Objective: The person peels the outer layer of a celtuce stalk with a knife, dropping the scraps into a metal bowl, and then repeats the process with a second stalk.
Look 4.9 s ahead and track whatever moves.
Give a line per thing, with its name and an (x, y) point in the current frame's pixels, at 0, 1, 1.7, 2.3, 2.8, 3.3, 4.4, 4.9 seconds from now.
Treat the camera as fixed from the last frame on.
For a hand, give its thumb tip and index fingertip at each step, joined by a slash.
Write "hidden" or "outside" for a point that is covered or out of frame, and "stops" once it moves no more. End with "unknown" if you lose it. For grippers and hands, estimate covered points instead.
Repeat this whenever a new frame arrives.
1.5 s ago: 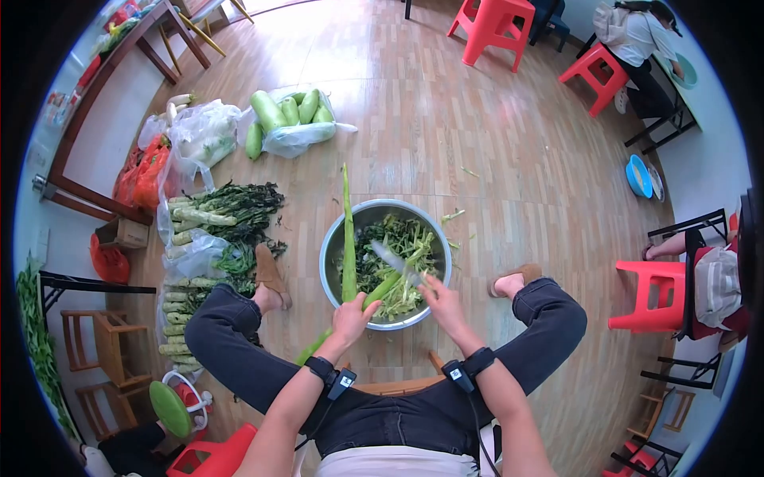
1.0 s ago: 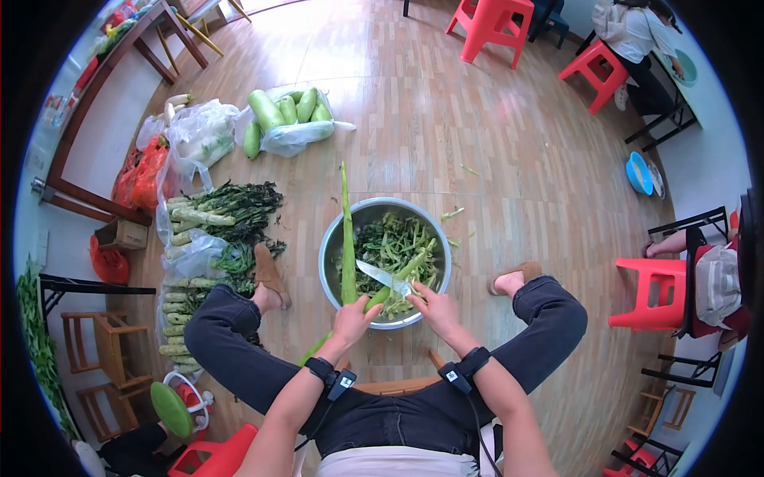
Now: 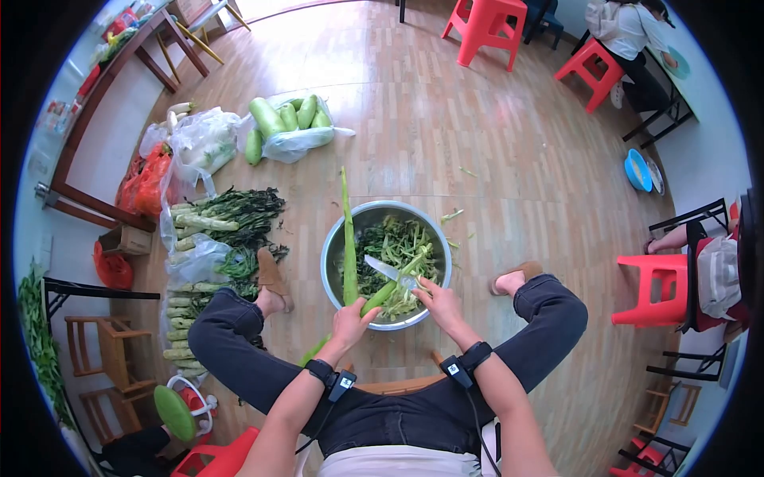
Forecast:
kitchen knife: (401, 278) (428, 251) (404, 271) (416, 262) (416, 263) (432, 253) (408, 268) (412, 270)
right hand: (414, 292)/(419, 281) (438, 271)/(444, 262) (417, 285)/(426, 273) (427, 277)/(434, 268) (430, 278)/(437, 268) (436, 271)/(437, 266) (422, 283)/(429, 273) (425, 284)/(432, 276)

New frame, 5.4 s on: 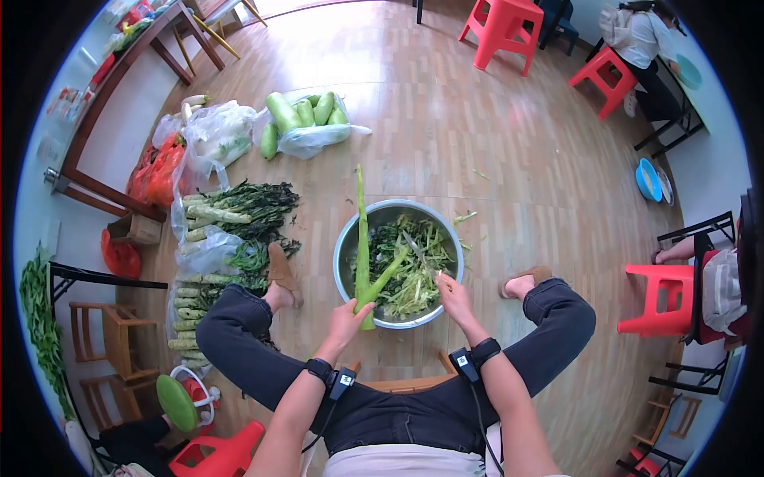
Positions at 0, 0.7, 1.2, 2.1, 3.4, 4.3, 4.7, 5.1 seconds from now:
green celtuce stalk: (359, 303) (359, 307) (360, 306) (377, 305) stops
kitchen knife: (423, 259) (421, 268) (422, 266) (401, 275) (432, 244) (414, 262) (409, 270) (415, 266)
left hand: (371, 304)/(361, 310) (374, 309)/(357, 308) (376, 309)/(359, 307) (380, 303)/(372, 328) (381, 308)/(379, 328) (376, 301)/(376, 325) stops
right hand: (435, 281)/(438, 276) (430, 286)/(438, 277) (432, 284)/(440, 276) (414, 293)/(420, 274) (444, 271)/(450, 261) (427, 283)/(437, 266) (425, 288)/(430, 273) (428, 285)/(436, 274)

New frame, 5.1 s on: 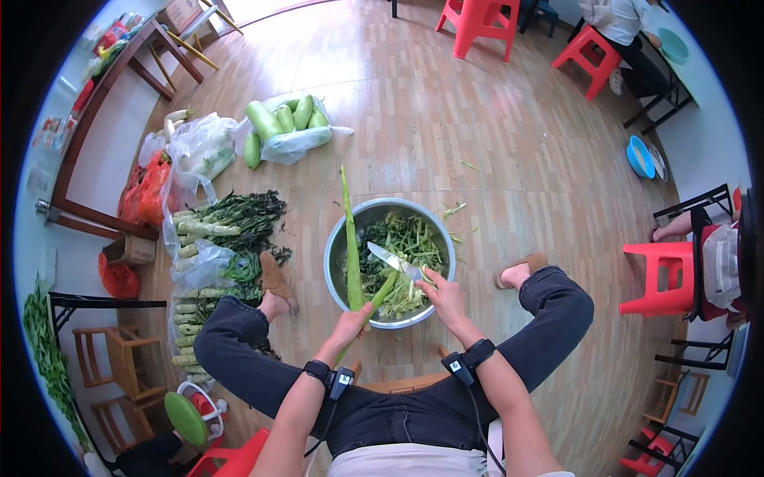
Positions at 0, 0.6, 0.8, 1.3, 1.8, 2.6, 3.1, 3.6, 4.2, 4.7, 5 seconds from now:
green celtuce stalk: (369, 310) (366, 307) (358, 304) (352, 306) (351, 309) (348, 305) (366, 290) (343, 279) (371, 289) (381, 298) (388, 298)
kitchen knife: (402, 266) (426, 265) (405, 262) (404, 268) (402, 269) (392, 272) (409, 247) (409, 265) (389, 272) (384, 278) (386, 317)
left hand: (369, 304)/(366, 327) (367, 306)/(359, 331) (363, 304)/(357, 325) (365, 305)/(355, 313) (366, 307)/(352, 315) (360, 302)/(353, 303) (369, 292)/(373, 303) (313, 276)/(330, 274) (348, 300)/(354, 292) (372, 327)/(380, 321) (385, 332)/(393, 322)
right hand: (417, 284)/(425, 272) (434, 270)/(430, 271) (420, 282)/(417, 278) (418, 287)/(426, 272) (415, 290)/(425, 273) (407, 292)/(413, 277) (418, 279)/(419, 265) (413, 291)/(419, 282) (401, 299)/(406, 286) (402, 306)/(404, 287) (413, 336)/(405, 317)

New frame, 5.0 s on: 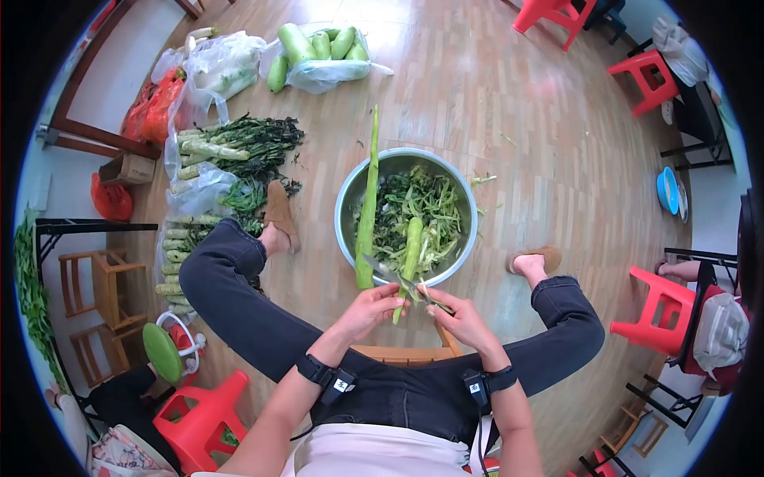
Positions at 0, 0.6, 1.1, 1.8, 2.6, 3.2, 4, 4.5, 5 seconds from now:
kitchen knife: (403, 284) (403, 280) (406, 269) (408, 272) (402, 285) (410, 264) (397, 291) (404, 278) (409, 269)
left hand: (399, 300)/(409, 289) (408, 307)/(416, 292) (409, 311)/(417, 292) (412, 314)/(419, 295) (410, 314)/(416, 298) (414, 317)/(420, 295) (411, 312)/(413, 295) (415, 318)/(419, 298) (402, 300)/(415, 290)
right hand: (430, 310)/(424, 288) (429, 307)/(424, 287) (428, 297)/(425, 280) (430, 297)/(428, 279) (427, 306)/(424, 289) (429, 288)/(429, 271) (427, 316)/(424, 295) (428, 305)/(429, 285) (431, 298)/(433, 278)

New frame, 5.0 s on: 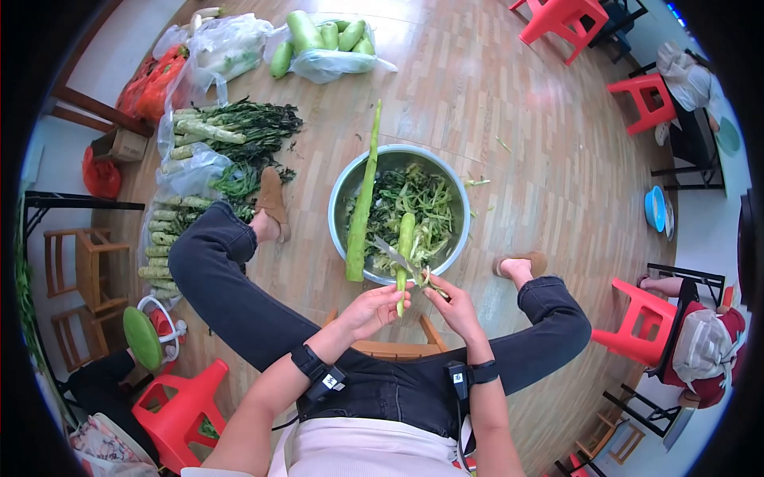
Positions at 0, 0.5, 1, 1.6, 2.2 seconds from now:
kitchen knife: (405, 264) (401, 300) (395, 296) (397, 292) (429, 267)
left hand: (398, 294)/(410, 285) (408, 313)/(416, 297) (408, 312)/(414, 297) (409, 312)/(415, 298) (412, 318)/(419, 302)
right hand: (426, 293)/(428, 274) (426, 323)/(422, 302) (423, 321)/(421, 298) (423, 318)/(422, 292) (437, 300)/(428, 282)

